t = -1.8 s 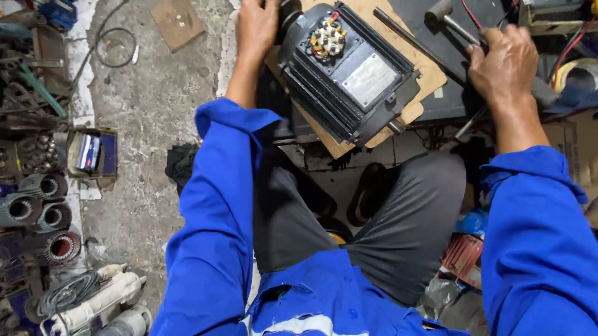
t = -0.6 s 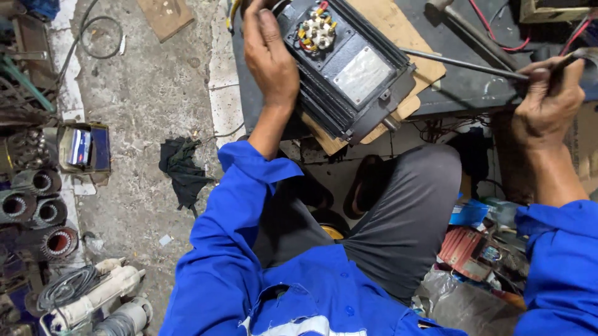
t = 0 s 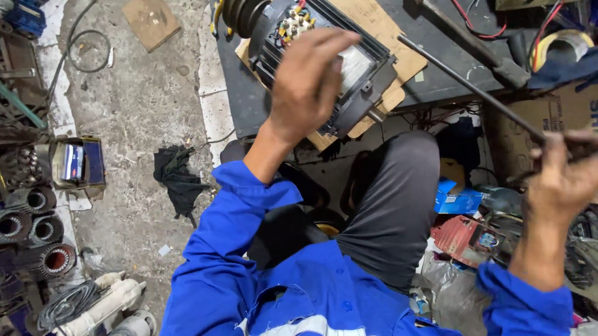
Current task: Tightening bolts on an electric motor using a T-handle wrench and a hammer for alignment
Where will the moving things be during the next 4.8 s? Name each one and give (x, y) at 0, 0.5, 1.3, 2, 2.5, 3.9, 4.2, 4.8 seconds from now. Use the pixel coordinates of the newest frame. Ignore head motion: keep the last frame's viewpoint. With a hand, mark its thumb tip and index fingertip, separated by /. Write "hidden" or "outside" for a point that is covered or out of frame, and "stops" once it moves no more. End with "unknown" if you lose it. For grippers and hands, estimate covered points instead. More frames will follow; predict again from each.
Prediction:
T-handle socket wrench: (486, 97) (475, 137) (479, 134) (478, 132) (475, 132) (418, 179) (417, 181) (424, 189)
left hand: (338, 59)/(353, 37) (396, 46)/(398, 57) (488, 150)/(515, 131) (493, 146)/(489, 143) (488, 143)/(480, 138) (317, 134)/(351, 127) (318, 135)/(349, 128) (403, 138)/(406, 123)
right hand: (556, 140)/(572, 136) (528, 187)/(545, 191) (581, 183)/(544, 181) (501, 172)/(530, 154) (514, 176)/(521, 161) (445, 213)/(447, 207) (446, 211)/(447, 206) (443, 216)/(444, 210)

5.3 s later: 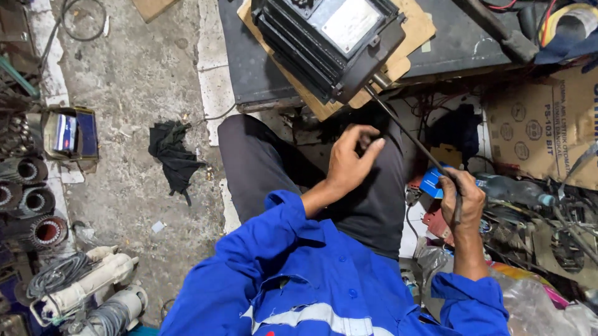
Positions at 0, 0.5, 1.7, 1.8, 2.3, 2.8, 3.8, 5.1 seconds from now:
T-handle socket wrench: (417, 143) (427, 143) (421, 142) (422, 142) (422, 138) (427, 134) (422, 140) (427, 144)
left hand: (382, 143)/(377, 132) (339, 102)/(354, 88) (320, 94)/(357, 86) (321, 95)/(356, 85) (319, 94)/(354, 82) (324, 98)/(356, 83) (358, 122)/(375, 117) (406, 123)/(412, 120)
right hand: (442, 176)/(440, 171) (458, 193)/(457, 185) (450, 171)/(453, 163) (448, 169)/(452, 163) (451, 170)/(454, 158) (456, 161)/(456, 153) (484, 152)/(454, 163) (471, 188)/(501, 164)

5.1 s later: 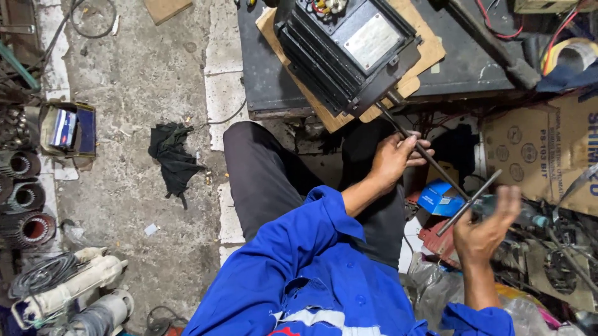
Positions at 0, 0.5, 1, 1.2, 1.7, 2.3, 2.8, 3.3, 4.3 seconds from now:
left hand: (412, 139)/(417, 136) (410, 135)/(416, 133) (409, 134)/(416, 133) (409, 133)/(415, 132) (407, 132)/(412, 130) (406, 130)/(410, 129) (402, 125)/(408, 123) stops
right hand: (473, 206)/(505, 185) (492, 191)/(456, 187) (470, 209)/(468, 190) (493, 197)/(460, 193) (464, 210)/(468, 192) (460, 209)/(470, 195) (493, 192)/(466, 195) (460, 208)/(472, 194) (489, 196)/(461, 199)

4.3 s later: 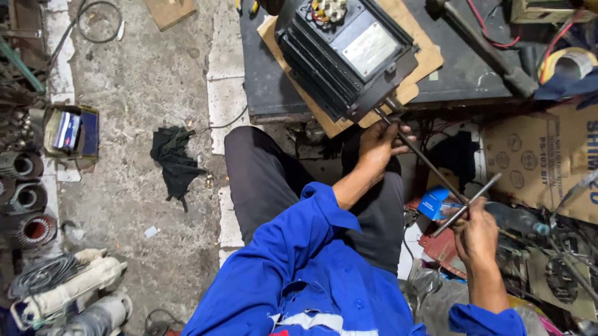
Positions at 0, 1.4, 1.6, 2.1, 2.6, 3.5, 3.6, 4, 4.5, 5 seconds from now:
right hand: (484, 197)/(458, 202) (486, 206)/(485, 192) (460, 214)/(470, 195) (475, 212)/(502, 189) (490, 197)/(467, 196) (467, 212)/(469, 192) (470, 206)/(463, 200) (461, 215)/(476, 200) (473, 209)/(469, 231) (487, 206)/(457, 198)

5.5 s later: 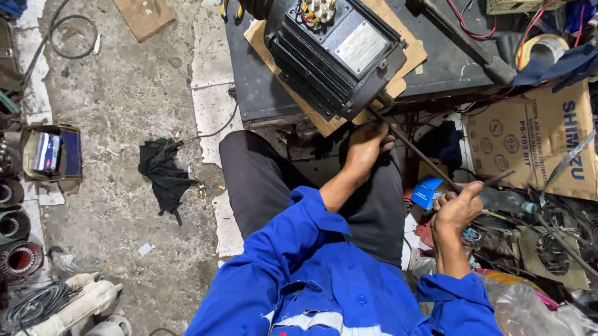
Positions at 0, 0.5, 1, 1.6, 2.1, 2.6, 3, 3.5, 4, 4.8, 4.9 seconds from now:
T-handle socket wrench: (422, 159) (422, 159) (421, 159) (427, 158) (415, 171) (413, 174) (414, 170) stops
left hand: (385, 124)/(385, 125) (380, 116)/(383, 117) (380, 116)/(384, 116) (385, 129)/(389, 126) (375, 132)/(381, 117) (367, 126)/(379, 109) (367, 124)/(377, 112) (369, 123)/(379, 111) stops
right hand: (482, 185)/(452, 185) (483, 182)/(450, 188) (483, 181)/(448, 188) (482, 189)/(470, 201) (496, 220)/(467, 225) (461, 230)/(466, 221) (477, 221)/(470, 216) (482, 221)/(472, 215) (485, 218)/(471, 217) (493, 217)/(470, 219) (495, 216)/(470, 219)

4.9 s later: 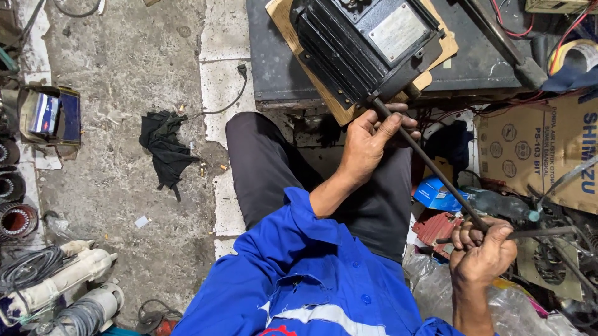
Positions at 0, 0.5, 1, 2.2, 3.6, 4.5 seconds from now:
T-handle socket wrench: (435, 170) (438, 177) stops
right hand: (511, 226)/(483, 226) (508, 238)/(485, 232) (499, 238)/(493, 230) (527, 229)/(490, 235) (533, 236)/(492, 238) (525, 233)/(492, 238)

